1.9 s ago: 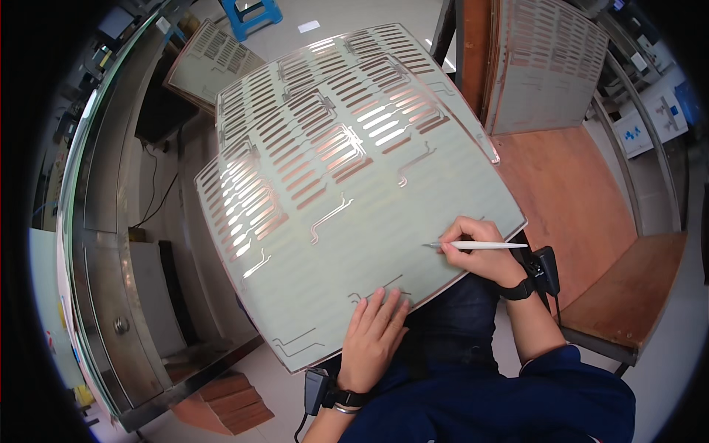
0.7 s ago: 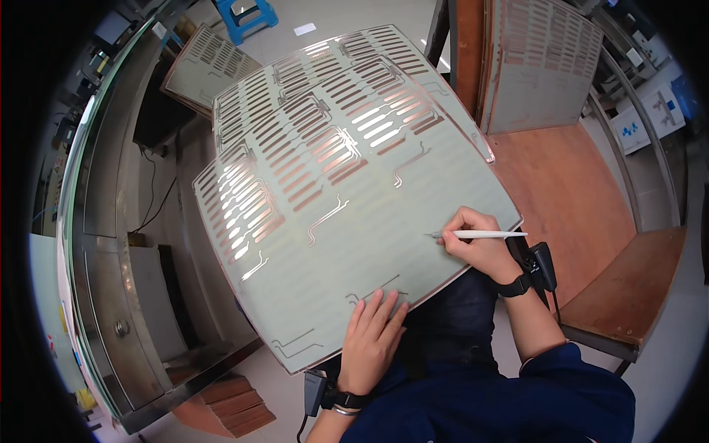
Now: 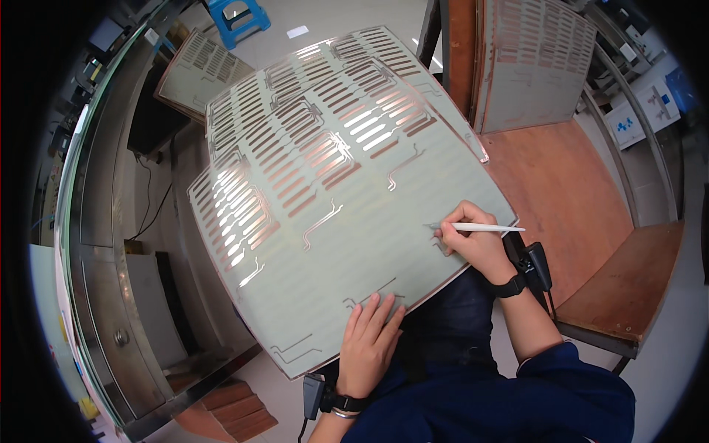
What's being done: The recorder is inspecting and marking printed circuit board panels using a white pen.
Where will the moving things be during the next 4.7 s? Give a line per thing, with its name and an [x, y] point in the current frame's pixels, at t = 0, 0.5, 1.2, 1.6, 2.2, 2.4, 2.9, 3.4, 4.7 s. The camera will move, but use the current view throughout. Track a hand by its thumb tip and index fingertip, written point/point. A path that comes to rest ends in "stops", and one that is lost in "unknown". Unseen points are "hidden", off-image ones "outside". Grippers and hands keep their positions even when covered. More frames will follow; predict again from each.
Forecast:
white pen: [477, 227] [478, 226] [425, 299] [428, 270] [423, 273] [421, 275] [416, 276] [417, 233] [487, 250]
green circuit board panel with copper traces: [343, 212] [342, 216] [330, 212] [334, 209] [334, 209] [335, 210] [335, 207] [346, 207] [356, 196]
left hand: [397, 334]/[402, 308] [396, 337]/[400, 313] [311, 334]/[311, 316] [395, 329]/[398, 304] [388, 326]/[397, 303] [389, 327]/[397, 304] [391, 328]/[398, 308] [378, 339]/[382, 321] [401, 282]/[406, 250]
right hand: [442, 227]/[448, 229] [444, 221]/[449, 223] [383, 331]/[373, 329] [395, 285]/[404, 279] [387, 289]/[396, 284] [385, 290]/[395, 284] [382, 286]/[389, 280] [414, 208]/[405, 189] [458, 239]/[467, 240]

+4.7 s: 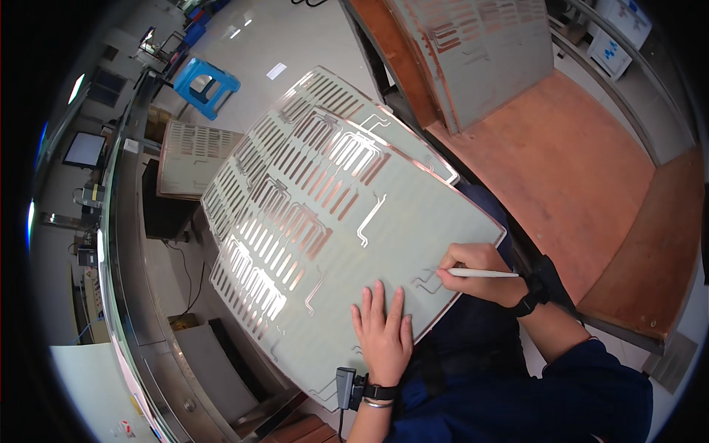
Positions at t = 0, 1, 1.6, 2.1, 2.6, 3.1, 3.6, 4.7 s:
white pen: [476, 272] [490, 224] [484, 215] [482, 211] [522, 208] [522, 235] [589, 274] [675, 142]
green circuit board panel with copper traces: [341, 253] [317, 247] [321, 252] [337, 262] [338, 262] [334, 264] [395, 132] [584, 112]
green circuit board panel with copper traces: [277, 131] [277, 131] [277, 131] [277, 131] [277, 131] [277, 131] [277, 131] [326, 189]
left hand: [404, 318]/[400, 290] [412, 317]/[411, 292] [418, 315]/[415, 287] [408, 324]/[405, 297] [277, 368]/[263, 360] [253, 352]/[260, 348] [283, 283]/[293, 275] [249, 342]/[255, 332]
right hand: [443, 270]/[453, 267] [477, 199]/[469, 185] [471, 193]/[463, 177] [469, 189]/[460, 175] [507, 186]/[501, 177] [500, 216]/[501, 200] [584, 234]/[556, 197] [660, 108]/[648, 103]

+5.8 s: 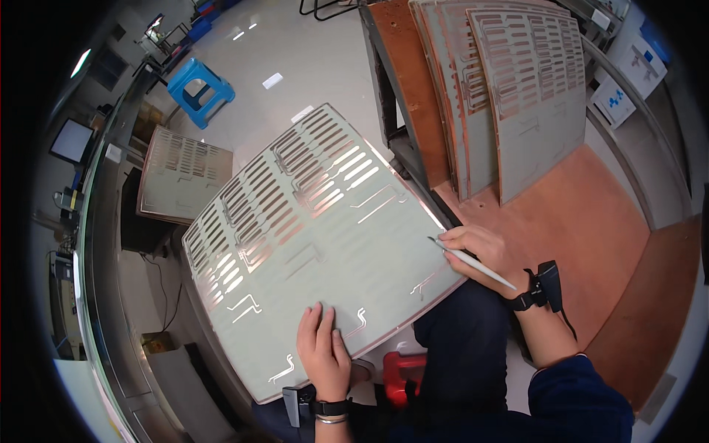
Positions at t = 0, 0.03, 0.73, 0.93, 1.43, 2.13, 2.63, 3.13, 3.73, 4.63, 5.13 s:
white pen: [474, 264] [474, 264] [470, 264] [451, 265] [414, 253] [420, 236] [420, 229] [417, 325] [443, 317] [440, 308] [437, 307]
green circuit board panel with copper traces: [314, 253] [314, 252] [310, 254] [311, 253] [316, 253] [320, 251] [320, 250] [317, 249] [321, 244] stops
left hand: [333, 334]/[331, 313] [333, 333]/[332, 313] [331, 335]/[331, 312] [332, 335]/[332, 313] [336, 336]/[336, 313] [337, 336]/[337, 313] [336, 336]/[336, 313] [290, 352]/[281, 332] [402, 357]/[404, 328] stops
right hand: [451, 255]/[451, 244] [450, 255]/[450, 244] [448, 255]/[446, 244] [426, 261]/[420, 249] [399, 249]/[389, 237] [404, 227]/[398, 215] [404, 222]/[397, 209] [399, 304]/[379, 285] [409, 321]/[413, 313] [402, 313]/[406, 305] [402, 313]/[403, 305]

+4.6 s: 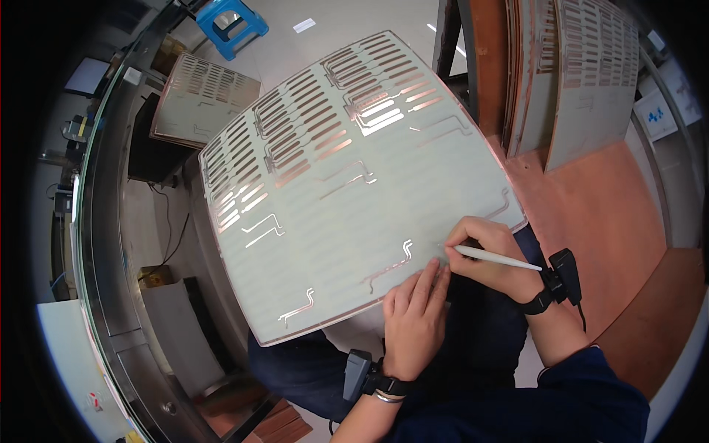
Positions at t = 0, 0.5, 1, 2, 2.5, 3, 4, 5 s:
white pen: [491, 257] [490, 255] [491, 256] [471, 244] [339, 293] [331, 283] [337, 285] [324, 272]
green circuit board panel with copper traces: [352, 179] [345, 184] [349, 183] [324, 197] [308, 202] [294, 208] stops
left hand: [435, 304]/[446, 272] [434, 308]/[445, 276] [438, 298]/[445, 269] [341, 299]/[329, 269] [253, 300]/[256, 293] [261, 298]/[260, 297] [264, 297]/[262, 293] [255, 302]/[259, 296]
right hand: [450, 256]/[456, 248] [450, 256]/[452, 247] [453, 259]/[457, 252] [432, 236]/[434, 227] [314, 296]/[315, 288] [308, 293]/[313, 290] [316, 299]/[321, 294] [299, 283]/[301, 280]

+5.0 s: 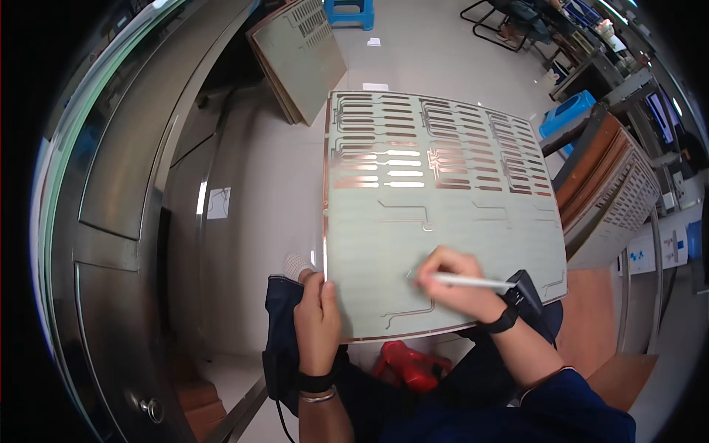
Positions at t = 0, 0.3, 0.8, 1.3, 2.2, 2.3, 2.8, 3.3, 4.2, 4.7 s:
white pen: [463, 280] [466, 285] [556, 247] [556, 262] [569, 334] [564, 347] [493, 360] [492, 354] [505, 330] [577, 280]
green circuit board panel with copper traces: [446, 210] [451, 209] [451, 210] [464, 239] [452, 312] [451, 315] [431, 298] [429, 298] [428, 295] [451, 305]
left hand: [331, 282]/[328, 277] [323, 275]/[329, 275] [317, 270]/[321, 273] [318, 344]/[321, 346] [314, 397]/[321, 397] [312, 398]/[319, 398] [310, 401]/[318, 404] [309, 401]/[316, 408] [309, 399]/[316, 406] [313, 395]/[321, 396]
right hand: [421, 282]/[423, 280] [433, 278]/[435, 277] [559, 231]/[563, 220] [557, 249]/[566, 231] [575, 311]/[579, 297] [563, 318]/[566, 303] [477, 347]/[482, 340] [478, 337]/[483, 335] [487, 312]/[495, 305] [583, 254]/[580, 240]

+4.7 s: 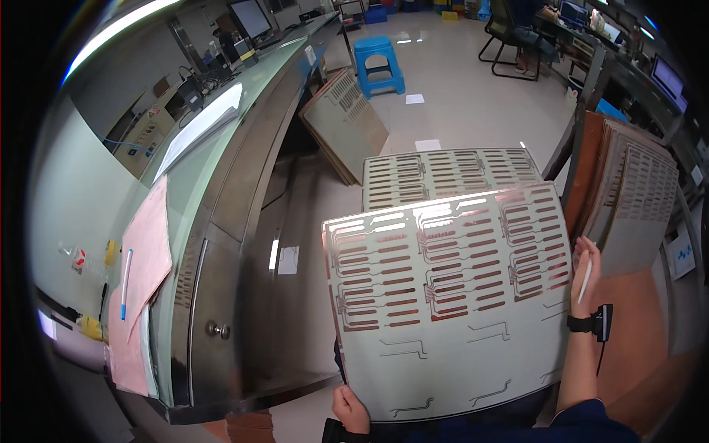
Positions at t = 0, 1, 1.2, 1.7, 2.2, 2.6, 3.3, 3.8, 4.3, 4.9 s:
white pen: [585, 277] [662, 263] [678, 213] [662, 259] [644, 295] [630, 317] [491, 377] [490, 376] [491, 371] [487, 398]
green circuit board panel with copper traces: [454, 307] [506, 242] [545, 316] [493, 296] [482, 301] [463, 287] stops
left hand: [344, 387]/[352, 392] [288, 319]/[280, 310] [310, 316]/[298, 308] [357, 333]/[352, 323] [379, 363]/[375, 344] [347, 336]/[345, 320] [349, 330]/[344, 315] stops
right hand: [584, 249]/[581, 238] [655, 227]/[650, 213] [676, 231]/[672, 213] [612, 288]/[605, 268] [594, 290]/[587, 274] [625, 302]/[621, 289] [460, 376]/[466, 372] [458, 376]/[465, 373] [459, 373]/[466, 370] [461, 393]/[466, 389]

